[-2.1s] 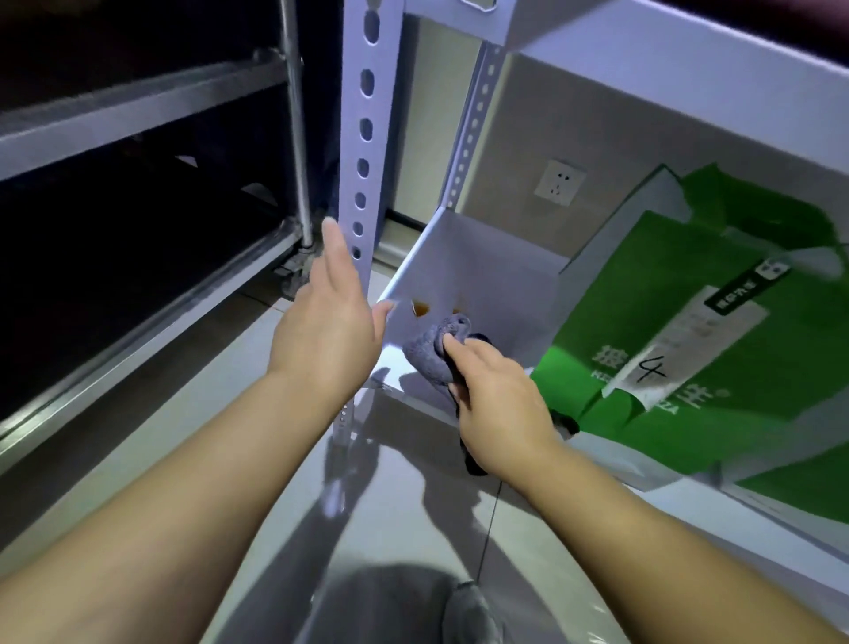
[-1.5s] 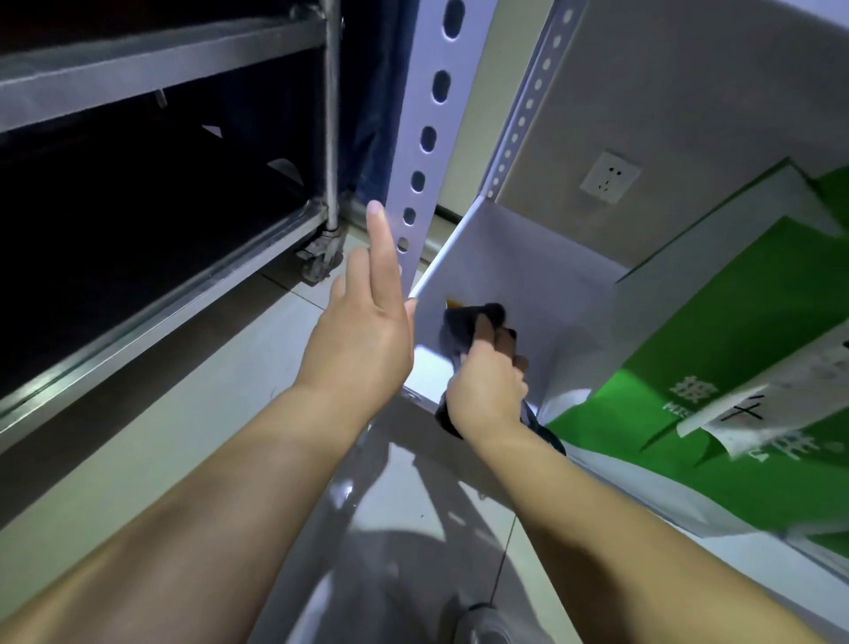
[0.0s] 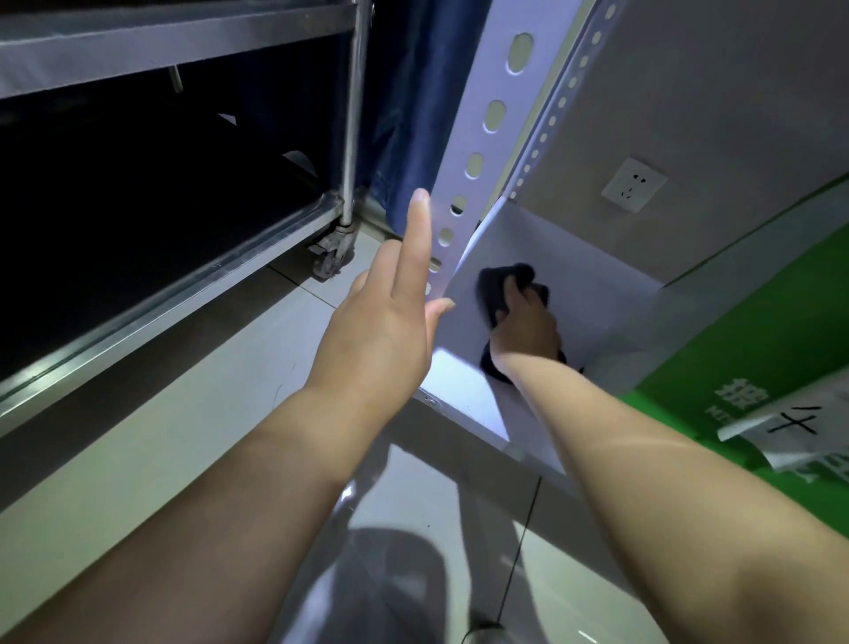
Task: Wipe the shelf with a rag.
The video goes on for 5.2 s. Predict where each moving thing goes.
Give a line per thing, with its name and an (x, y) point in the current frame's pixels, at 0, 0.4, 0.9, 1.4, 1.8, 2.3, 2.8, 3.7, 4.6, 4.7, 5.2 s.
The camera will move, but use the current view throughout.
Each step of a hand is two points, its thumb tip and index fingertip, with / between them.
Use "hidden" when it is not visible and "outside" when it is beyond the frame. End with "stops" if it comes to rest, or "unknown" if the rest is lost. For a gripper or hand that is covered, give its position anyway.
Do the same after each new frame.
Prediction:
dark gray rag: (509, 297) (477, 301) (499, 315) (476, 342) (471, 372) (514, 449) hidden hidden hidden hidden hidden
left hand: (454, 294)/(421, 185) (451, 292)/(431, 192) (450, 291)/(414, 191) (447, 295)/(422, 193) (442, 292)/(412, 186) (458, 396)/(422, 335) unknown
right hand: (505, 313)/(511, 275) (474, 313)/(454, 284) (496, 329)/(497, 290) (471, 360)/(472, 315) (466, 388)/(456, 336) (532, 458)/(491, 425) unknown

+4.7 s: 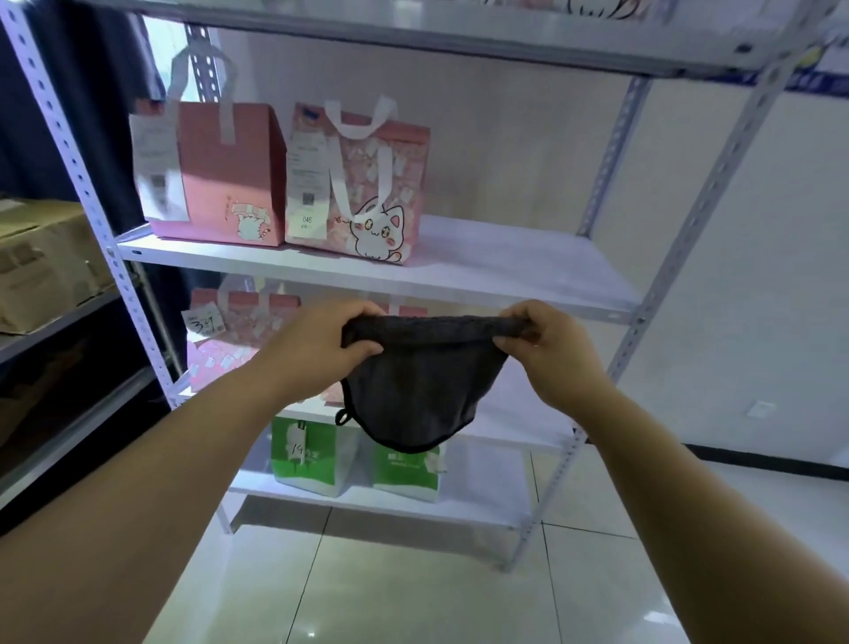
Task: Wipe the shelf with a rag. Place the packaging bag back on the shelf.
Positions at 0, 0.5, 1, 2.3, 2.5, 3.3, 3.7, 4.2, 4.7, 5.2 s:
dark gray rag: (422, 377) (419, 352) (427, 320) (588, 294) (585, 292) (584, 283) (595, 278) (592, 263) stops
pink cat-print bag with receipt marked 1: (577, 8) (577, 8) (577, 8) (577, 8) (577, 8) (577, 8) (577, 8) (577, 8) (577, 8) outside
left hand: (380, 342)/(392, 321) (380, 284)/(399, 298) (403, 262)/(392, 234) (573, 258)/(570, 238) (574, 269)/(571, 255) (582, 280)/(581, 260) (573, 252)/(571, 244) (543, 169)/(533, 171) (481, 7)/(469, 21) outside
right hand: (499, 336)/(499, 330) (459, 296)/(445, 280) (443, 277)/(440, 263) (590, 248)/(598, 242) (586, 249)/(596, 242) (595, 295)/(596, 279) (597, 238)/(597, 240) (578, 133)/(581, 132) outside/(604, 3) outside

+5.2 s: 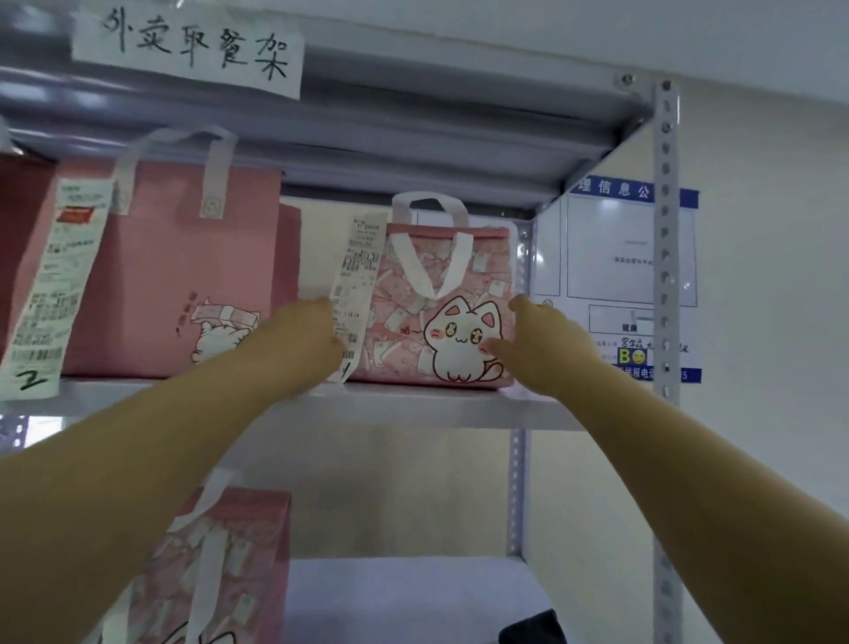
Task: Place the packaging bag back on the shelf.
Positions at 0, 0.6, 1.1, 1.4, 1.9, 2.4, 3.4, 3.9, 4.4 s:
pink cat-print bag with receipt marked 1: (431, 305) (439, 304) (473, 275) (487, 298) (439, 594) outside (404, 611) stops
left hand: (333, 339)/(332, 326) (349, 330)/(356, 321) (349, 326)/(350, 306) (272, 418)/(265, 384) outside outside outside outside outside
right hand: (481, 337)/(509, 303) (495, 343)/(502, 304) (558, 341)/(584, 286) (612, 438)/(669, 337) outside outside outside outside outside

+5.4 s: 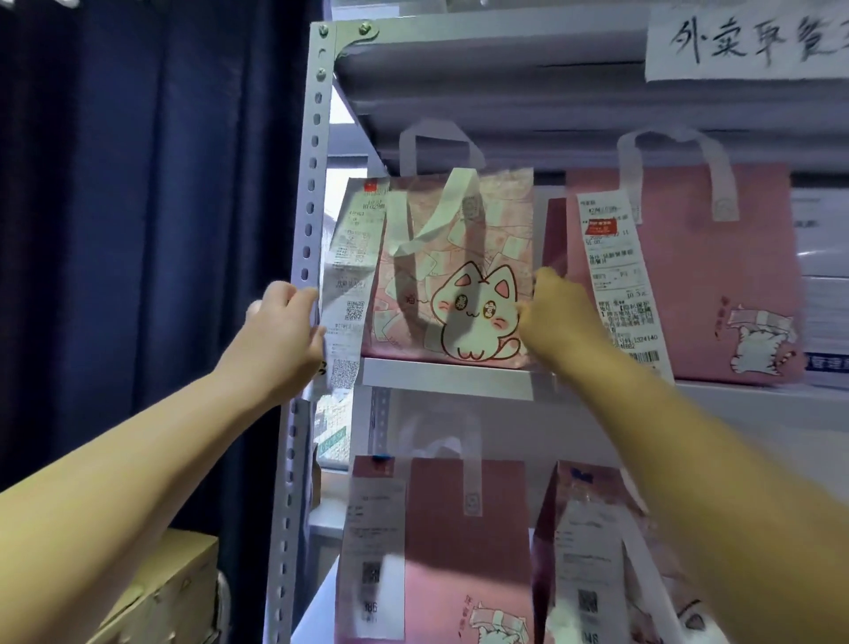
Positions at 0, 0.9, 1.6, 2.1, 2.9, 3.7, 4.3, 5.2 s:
pink cat-print bag with receipt marked 3: (435, 270) (473, 229) (648, 158) outside outside outside stops
left hand: (319, 323)/(314, 293) (299, 295)/(306, 296) (497, 257)/(495, 265) outside outside outside outside outside
right hand: (526, 305)/(532, 285) (561, 277)/(564, 262) outside outside outside outside outside outside

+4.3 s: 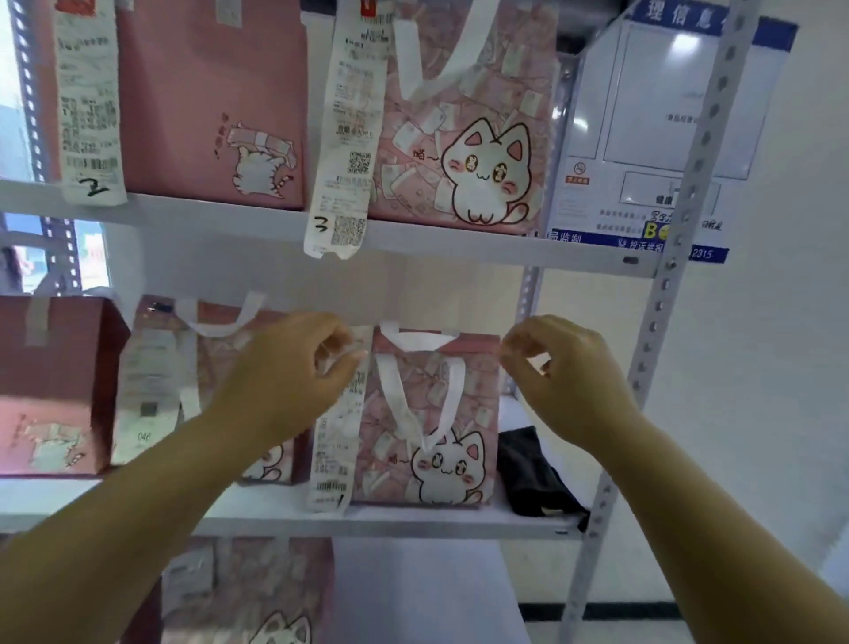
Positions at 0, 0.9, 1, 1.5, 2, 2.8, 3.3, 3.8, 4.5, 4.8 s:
pink cat-print bag with receipt marked 1: (418, 418) (422, 417) (424, 415) (361, 434) (108, 388) outside outside outside outside outside
left hand: (360, 350)/(351, 345) (334, 452)/(335, 438) (334, 454)/(334, 443) (215, 526)/(214, 517) outside unknown
right hand: (502, 348)/(502, 345) (489, 465)/(489, 467) (494, 464)/(493, 464) (456, 510)/(466, 522) (257, 496)/(262, 502) outside outside outside outside outside

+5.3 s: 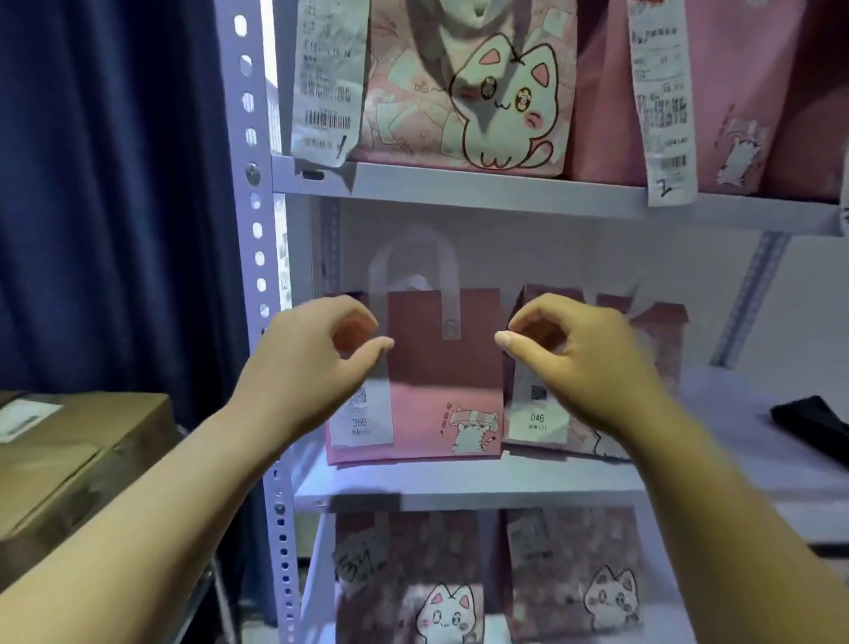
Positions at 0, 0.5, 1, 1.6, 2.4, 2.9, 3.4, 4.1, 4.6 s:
pink cat-print bag with receipt 046: (597, 374) (597, 374) (597, 374) (593, 374) (692, 386) (722, 383) (703, 391) stops
left hand: (389, 335)/(376, 332) (439, 423)/(430, 428) (529, 429)/(521, 410) (549, 401)/(526, 370) (652, 399)/(666, 394) (722, 408)/(737, 395) (743, 406)/(738, 393) (540, 435)/(543, 431) (386, 437)/(368, 413)
right hand: (500, 331)/(508, 336) (580, 435)/(591, 443) (677, 429)/(694, 406) (677, 414)/(672, 412) (810, 419)/(799, 414) (848, 416)/(842, 405) outside (646, 408)/(646, 409) (486, 392)/(487, 373)

